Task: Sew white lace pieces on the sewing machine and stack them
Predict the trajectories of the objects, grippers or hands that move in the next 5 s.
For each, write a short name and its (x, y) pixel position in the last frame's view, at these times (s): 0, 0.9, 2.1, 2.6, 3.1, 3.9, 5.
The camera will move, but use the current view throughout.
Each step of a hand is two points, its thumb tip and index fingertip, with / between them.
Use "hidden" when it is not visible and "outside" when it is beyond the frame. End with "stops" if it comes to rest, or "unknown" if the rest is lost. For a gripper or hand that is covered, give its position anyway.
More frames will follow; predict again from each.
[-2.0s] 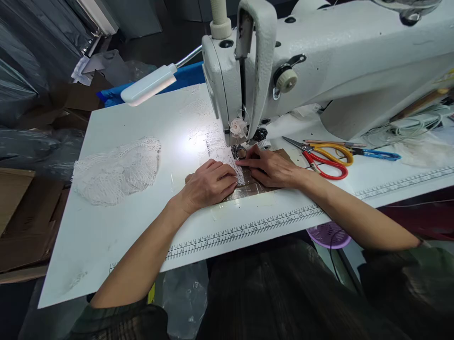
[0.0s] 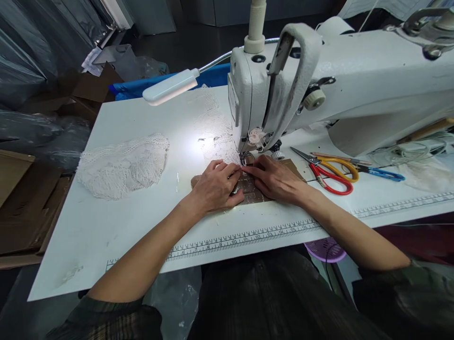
white lace piece: (227, 155) (223, 147) stops
white lace piece: hidden hidden (145, 166) (213, 190) (274, 263) (253, 184) (233, 189)
left hand: (242, 189)/(243, 176) (244, 183)/(244, 165) (148, 158)/(144, 163) (217, 184)/(213, 190) (261, 259)/(278, 244) (240, 202)/(240, 184) (236, 192)/(223, 172)
right hand: (254, 179)/(241, 171) (263, 154)/(259, 164) (258, 180)/(252, 165) (251, 193)/(240, 185) (288, 230)/(278, 233) (261, 180)/(259, 171) (251, 186)/(237, 178)

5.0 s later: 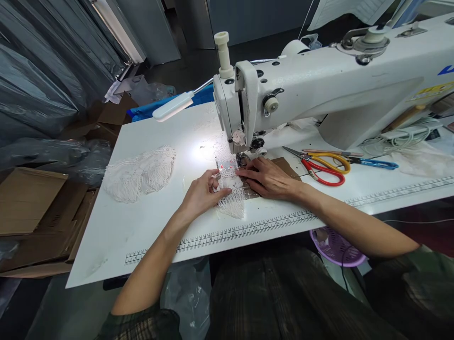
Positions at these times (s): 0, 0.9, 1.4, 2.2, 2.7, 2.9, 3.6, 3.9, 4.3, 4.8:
white lace piece: (231, 187) (230, 190) (230, 190) (236, 190) (236, 183) (235, 182) (235, 180) (235, 177) (235, 176) (228, 171)
left hand: (233, 188)/(222, 173) (231, 190)/(221, 172) (229, 188)/(220, 172) (238, 186)/(237, 172) (235, 180)/(240, 167) (234, 180)/(240, 167) (236, 179)/(241, 175) (237, 179)/(240, 173) (238, 174)/(241, 166) (218, 156)/(220, 153)
right hand: (247, 183)/(234, 177) (251, 191)/(238, 189) (250, 194)/(238, 192) (250, 191)/(238, 187) (248, 187)/(237, 181) (248, 186)/(237, 181) (249, 186)/(238, 183) (248, 183)/(238, 177) (245, 179)/(238, 170) (257, 175)/(247, 163)

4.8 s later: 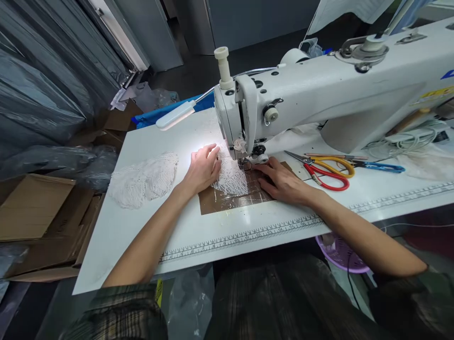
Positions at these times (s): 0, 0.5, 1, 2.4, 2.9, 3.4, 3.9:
white lace piece: (230, 176) (232, 171) (232, 173) (235, 175) (231, 168) (229, 164) (226, 159)
left hand: (220, 162)/(222, 158) (240, 188)/(237, 190) (241, 187)/(240, 189) (242, 196)/(244, 194) (240, 195)/(244, 190) (241, 191)/(245, 182) (241, 188)/(243, 176)
right hand: (260, 180)/(249, 167) (253, 188)/(248, 174) (250, 182)/(250, 183) (256, 183)/(242, 181) (253, 182)/(241, 178) stops

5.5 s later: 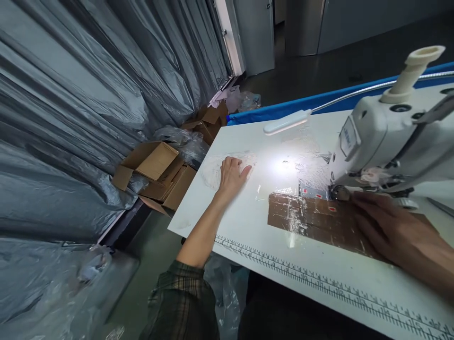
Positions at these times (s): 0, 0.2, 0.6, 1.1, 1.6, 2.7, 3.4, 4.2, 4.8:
white lace piece: hidden (241, 172) (298, 213) (297, 211) (319, 222) (351, 219) (308, 220) (311, 217) (311, 217)
left hand: (248, 168)/(243, 165) (243, 167)/(242, 172) (294, 203)/(293, 202) (280, 189)/(278, 192) (328, 230)/(325, 226) (315, 236)/(322, 221) (309, 215)/(297, 192) (308, 209)/(293, 187) (308, 212)/(293, 188)
right hand: (355, 217)/(346, 203) (355, 216)/(347, 201) (359, 215)/(345, 208) (354, 213)/(341, 208) (324, 203)/(312, 225) (371, 224)/(391, 220) (338, 211)/(332, 207) (347, 222)/(326, 209) (355, 226)/(329, 213)

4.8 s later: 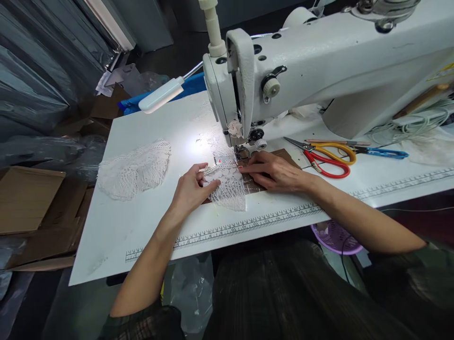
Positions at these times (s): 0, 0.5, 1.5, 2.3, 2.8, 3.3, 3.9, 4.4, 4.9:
white lace piece: (227, 184) (226, 185) (233, 186) (234, 185) (235, 185) (235, 178) (235, 176) (235, 173) (234, 171)
left hand: (222, 181)/(210, 166) (220, 179)/(207, 163) (240, 189)/(238, 171) (243, 190)/(237, 170) (242, 186)/(237, 168) (238, 174)/(239, 160) (237, 175)/(238, 160) (238, 178)/(241, 169) (238, 170)/(239, 159)
right hand: (252, 177)/(238, 174) (252, 186)/(238, 185) (251, 185)/(240, 186) (251, 185)/(239, 185) (250, 186)/(240, 185) (249, 179)/(239, 177) (249, 178)/(238, 177) (250, 179)/(239, 174) (249, 171)/(238, 164)

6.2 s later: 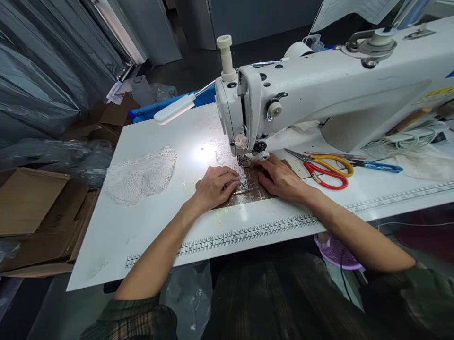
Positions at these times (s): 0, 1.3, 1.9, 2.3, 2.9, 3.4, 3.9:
white lace piece: (233, 172) (236, 173) (233, 168) (232, 167) (229, 162) (228, 157) (225, 154)
left hand: (240, 183)/(238, 185) (239, 188)/(242, 191) (243, 195)/(245, 193) (242, 193)/(243, 192) (240, 191)/(244, 182) (239, 188)/(241, 178) (241, 186)/(240, 170)
right hand: (260, 174)/(251, 167) (254, 180)/(241, 175) (253, 182)/(241, 178) (252, 184)/(241, 179) (251, 178)/(240, 172) stops

